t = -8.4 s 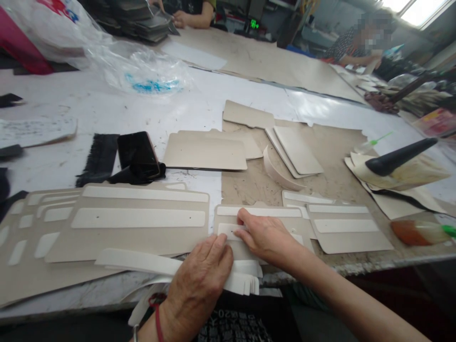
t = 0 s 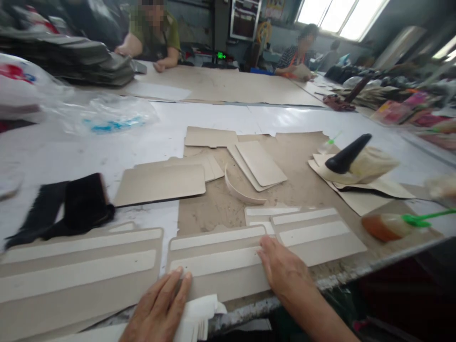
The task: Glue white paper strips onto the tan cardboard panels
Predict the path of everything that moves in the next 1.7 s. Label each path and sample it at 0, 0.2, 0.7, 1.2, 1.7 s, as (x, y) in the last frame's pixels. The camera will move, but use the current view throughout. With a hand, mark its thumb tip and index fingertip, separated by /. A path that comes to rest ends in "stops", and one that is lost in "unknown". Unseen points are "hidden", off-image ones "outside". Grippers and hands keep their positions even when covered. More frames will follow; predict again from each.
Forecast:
bundle of white paper strips: (153, 329) outside (115, 341) (112, 341) outside
single white paper strip: (219, 261) (220, 263) (215, 266) (219, 269) (199, 296)
tan cardboard panel with white edge strip: (221, 264) (221, 264) (221, 264) (221, 264) (204, 289)
left hand: (172, 311)/(191, 280) (176, 307)/(189, 280) (172, 307)/(187, 279) (159, 313)/(182, 280) (118, 287)/(143, 257)
right hand: (264, 253)/(262, 251) (250, 243)/(254, 227) (191, 244)/(189, 216) (220, 241)/(215, 231) (216, 251)/(219, 252)

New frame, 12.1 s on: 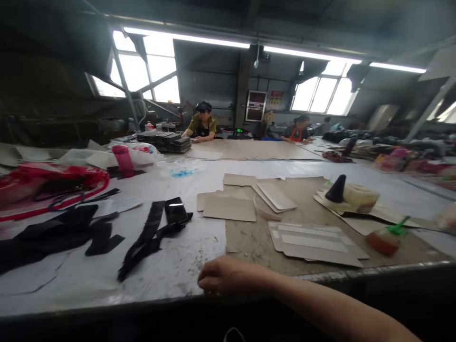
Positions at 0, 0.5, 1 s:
right hand: (201, 288)/(197, 293) (308, 238)/(305, 222) (313, 236)/(315, 225)

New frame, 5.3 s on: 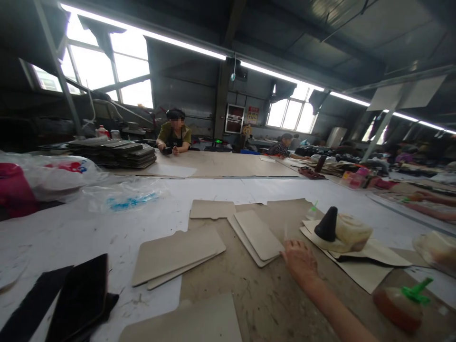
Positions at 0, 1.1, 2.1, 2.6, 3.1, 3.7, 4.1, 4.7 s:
curled paper strip: (286, 237) (307, 249) stops
amber glue bottle with green nozzle: (398, 308) (398, 308) hidden hidden outside outside outside outside
right hand: (280, 252)/(280, 247) (355, 332)/(347, 318) unknown

